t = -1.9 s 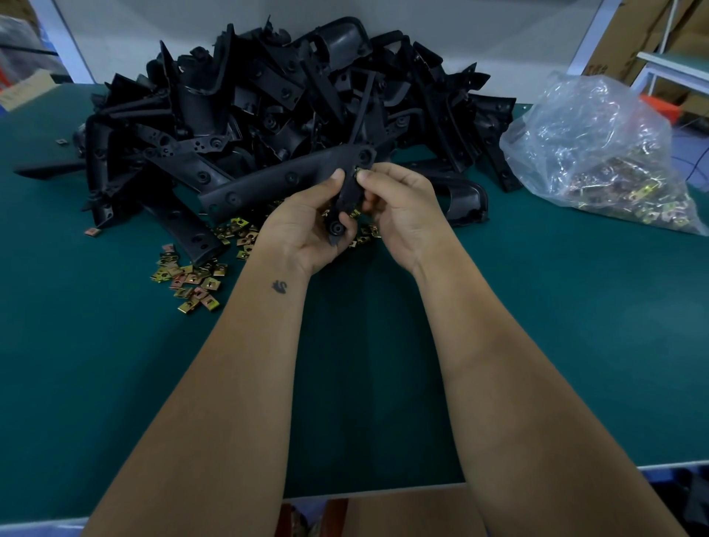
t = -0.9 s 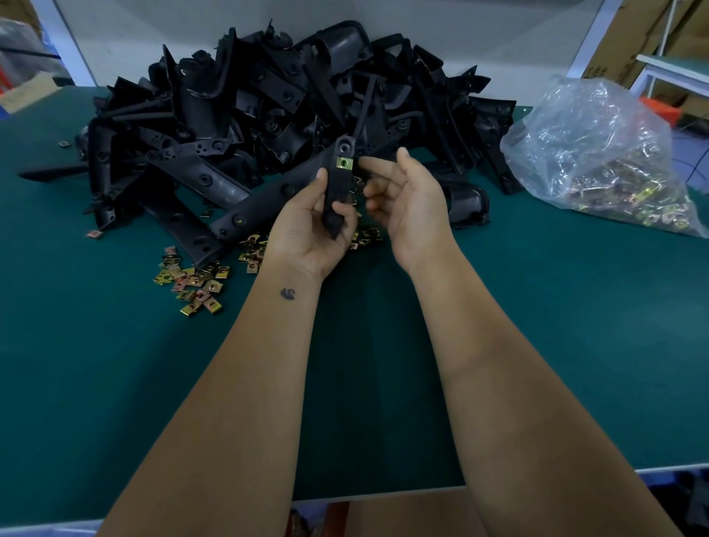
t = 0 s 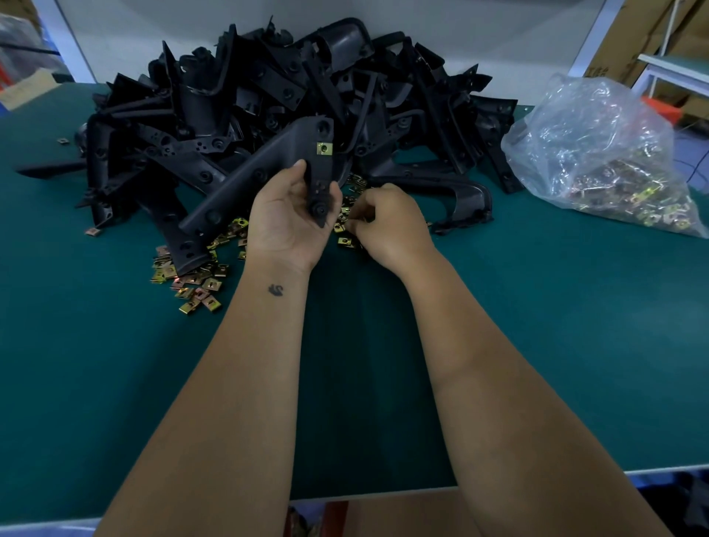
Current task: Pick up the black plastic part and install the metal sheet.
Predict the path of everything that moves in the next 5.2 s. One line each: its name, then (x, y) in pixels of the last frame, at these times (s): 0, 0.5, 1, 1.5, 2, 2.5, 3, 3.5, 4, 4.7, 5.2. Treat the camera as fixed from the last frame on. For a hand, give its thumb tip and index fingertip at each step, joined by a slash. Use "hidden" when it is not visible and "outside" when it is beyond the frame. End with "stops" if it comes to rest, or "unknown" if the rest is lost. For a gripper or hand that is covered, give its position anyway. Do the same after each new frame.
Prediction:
black plastic part: (271, 166) (272, 172) (281, 171) (275, 175) (263, 174) (262, 174) (270, 174) (282, 162) (288, 162) (295, 161) (295, 164)
brass metal clip: (325, 148) (334, 161) (343, 166) (334, 162) (317, 149) (315, 146) (324, 149) (329, 128) (335, 126) (347, 131) (346, 133)
brass metal clip: hidden (364, 186) (354, 178) (347, 174) hidden hidden hidden hidden hidden hidden hidden
brass metal clip: hidden hidden hidden hidden hidden hidden (364, 184) (360, 170) (362, 166) (354, 171) (354, 173)
left hand: (311, 164)/(319, 161) (325, 178)/(330, 172) (347, 182)/(322, 169) (338, 182)/(318, 172) (322, 170)/(316, 166) (311, 175)/(311, 169) (320, 174)/(318, 169) (330, 173)/(330, 165) (332, 170)/(333, 163) (336, 173)/(340, 166) (339, 175)/(341, 167)
right hand: (345, 221)/(348, 216) (366, 185)/(363, 180) (360, 174)/(357, 172) (350, 184)/(349, 175) (387, 182)/(391, 168) (344, 219)/(356, 224) (373, 184)/(363, 174) (363, 182)/(363, 167) (363, 175)/(363, 161) (360, 174)/(358, 168) (361, 175)/(362, 162)

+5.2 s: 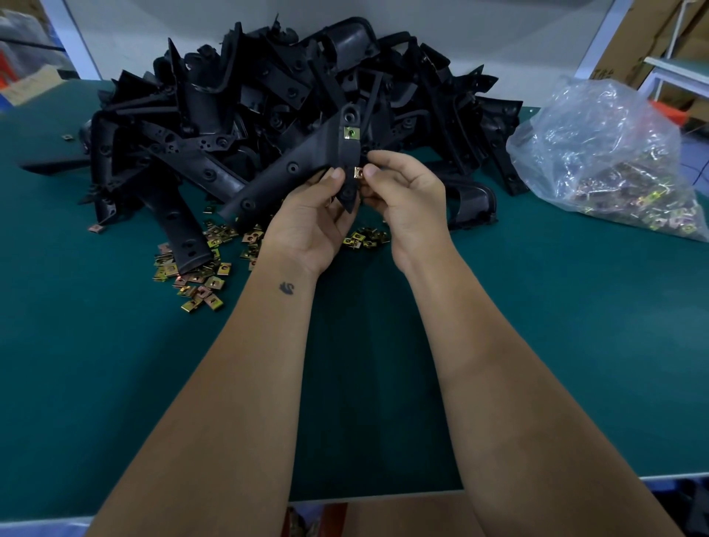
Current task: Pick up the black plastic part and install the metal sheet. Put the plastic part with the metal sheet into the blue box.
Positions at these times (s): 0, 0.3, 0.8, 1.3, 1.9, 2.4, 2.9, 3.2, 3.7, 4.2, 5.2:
black plastic part: (299, 163) (299, 165) (301, 170) (304, 171) (310, 169) (310, 162) (340, 158) (371, 169) (647, 220) outside hidden
brass metal clip: (351, 133) (349, 135) (349, 139) (352, 142) (359, 138) (360, 127) (397, 131) (428, 157) hidden hidden hidden
brass metal clip: (358, 173) (356, 174) (355, 176) (352, 179) (359, 176) (359, 166) (396, 161) (426, 183) hidden hidden hidden
left hand: (343, 175)/(345, 166) (343, 178)/(349, 173) (347, 181)/(351, 176) (348, 183)/(351, 179) (351, 179)/(362, 176) (344, 162)/(358, 167) (332, 161)/(350, 172) (365, 173)/(365, 177) (634, 217)/(654, 229) outside (590, 292)/(632, 295)
right hand: (366, 175)/(366, 162) (365, 177)/(365, 169) (362, 180)/(365, 174) (359, 179)/(364, 169) (369, 167)/(364, 159) (367, 168)/(367, 151) (403, 163)/(403, 152) (404, 184)/(397, 180) (670, 255)/(678, 260) outside (678, 272)/(662, 249)

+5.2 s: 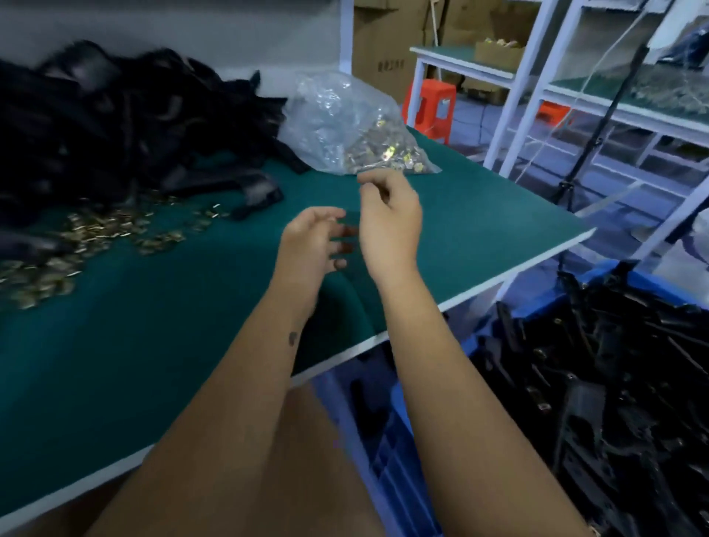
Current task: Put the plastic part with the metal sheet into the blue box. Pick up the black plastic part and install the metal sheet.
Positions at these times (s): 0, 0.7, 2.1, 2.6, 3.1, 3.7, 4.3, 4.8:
black plastic part: (222, 179) (215, 174) outside (20, 198) (18, 180) (45, 180) (65, 179) (71, 174)
left hand: (330, 225)/(347, 218) (138, 214)/(152, 208) (97, 187)/(93, 190) (124, 208)/(115, 203) (110, 207)/(105, 207) (127, 207)/(130, 187) (127, 183)/(133, 182) (140, 183)/(135, 178)
right hand: (371, 194)/(356, 182) (247, 193)/(273, 167) (202, 177)/(189, 177) (186, 219)/(182, 221) (178, 226)/(169, 229) (159, 190)/(149, 170) (162, 180)/(152, 167) (162, 175)/(157, 158)

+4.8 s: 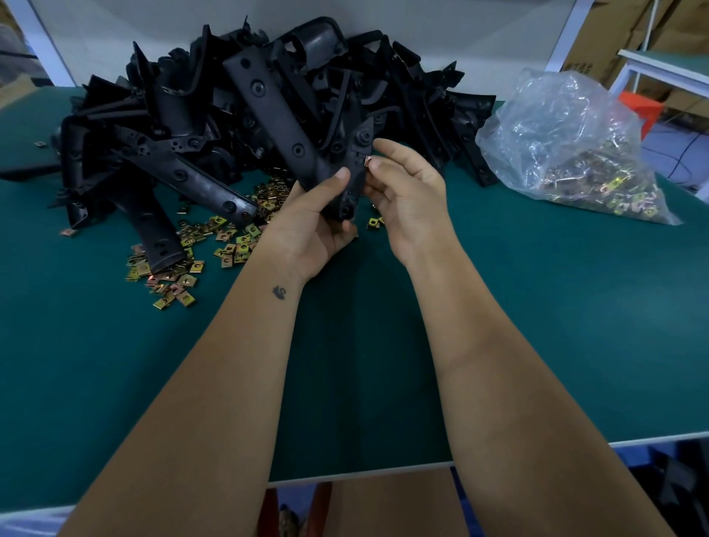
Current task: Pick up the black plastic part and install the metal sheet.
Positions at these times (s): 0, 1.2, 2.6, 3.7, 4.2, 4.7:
black plastic part: (300, 153) (301, 156) (260, 158) (273, 154) (274, 155) (291, 155)
brass metal clip: (369, 161) (368, 164) (320, 150) (331, 142) (331, 142) (347, 135)
brass metal clip: hidden hidden hidden (343, 184) (342, 181) (358, 169)
left hand: (349, 172)/(343, 164) (354, 175)/(344, 168) (318, 177)/(310, 178) (326, 189)/(332, 173) (327, 191)/(338, 172) (344, 175)/(350, 172)
right hand: (370, 167)/(371, 148) (367, 170)/(370, 153) (347, 214)/(351, 208) (348, 186)/(349, 166) (345, 183)/(346, 160) (359, 173)/(361, 151)

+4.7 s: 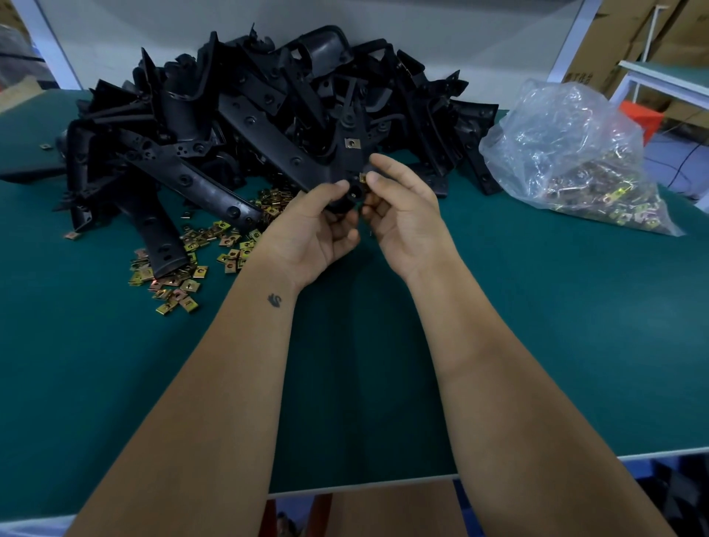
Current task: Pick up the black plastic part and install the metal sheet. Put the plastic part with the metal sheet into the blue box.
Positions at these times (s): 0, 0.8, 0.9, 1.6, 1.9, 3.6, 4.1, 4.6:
black plastic part: (297, 162) (305, 162) (303, 162) (280, 162) (281, 163) hidden hidden hidden
brass metal clip: (352, 143) (366, 149) (364, 145) (343, 136) (344, 135) hidden hidden hidden
left hand: (349, 183)/(355, 179) (361, 192)/(356, 183) (364, 191)/(359, 185) (345, 191)/(345, 171) (346, 191)/(348, 171) unknown
right hand: (364, 180)/(367, 158) (364, 183)/(370, 171) (365, 178)/(371, 169) (338, 177)/(350, 187) (340, 176)/(348, 192) unknown

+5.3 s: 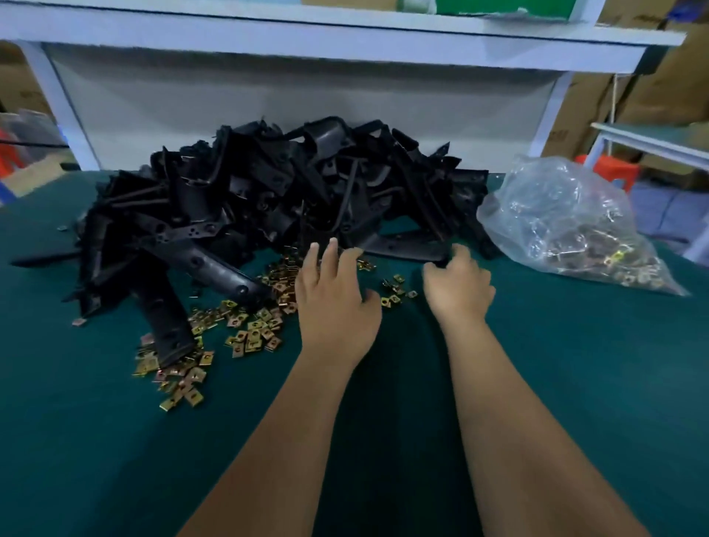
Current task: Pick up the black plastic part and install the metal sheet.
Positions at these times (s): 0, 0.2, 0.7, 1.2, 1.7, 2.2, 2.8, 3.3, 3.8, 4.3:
black plastic part: (382, 244) (382, 244) (353, 246) (311, 230) (291, 220) (322, 236) (318, 242) stops
brass metal clip: hidden hidden hidden hidden hidden (361, 272) (347, 265) (346, 272) (343, 271) (341, 268)
left hand: (366, 285)/(357, 245) (350, 283)/(339, 250) (347, 280)/(342, 258) (311, 244)/(313, 230) (255, 249)/(272, 217) (297, 252)/(305, 251) (307, 276)/(328, 274) (341, 279)/(338, 262) (335, 275)/(336, 266) (334, 274)/(337, 266)
right hand: (431, 263)/(455, 244) (410, 261)/(435, 241) (420, 254)/(437, 237) (381, 260)/(383, 246) (355, 298)/(348, 290) (362, 277)/(362, 272) (358, 269)/(351, 255) (354, 267)/(350, 254) (345, 281)/(342, 254) (351, 274)/(361, 255)

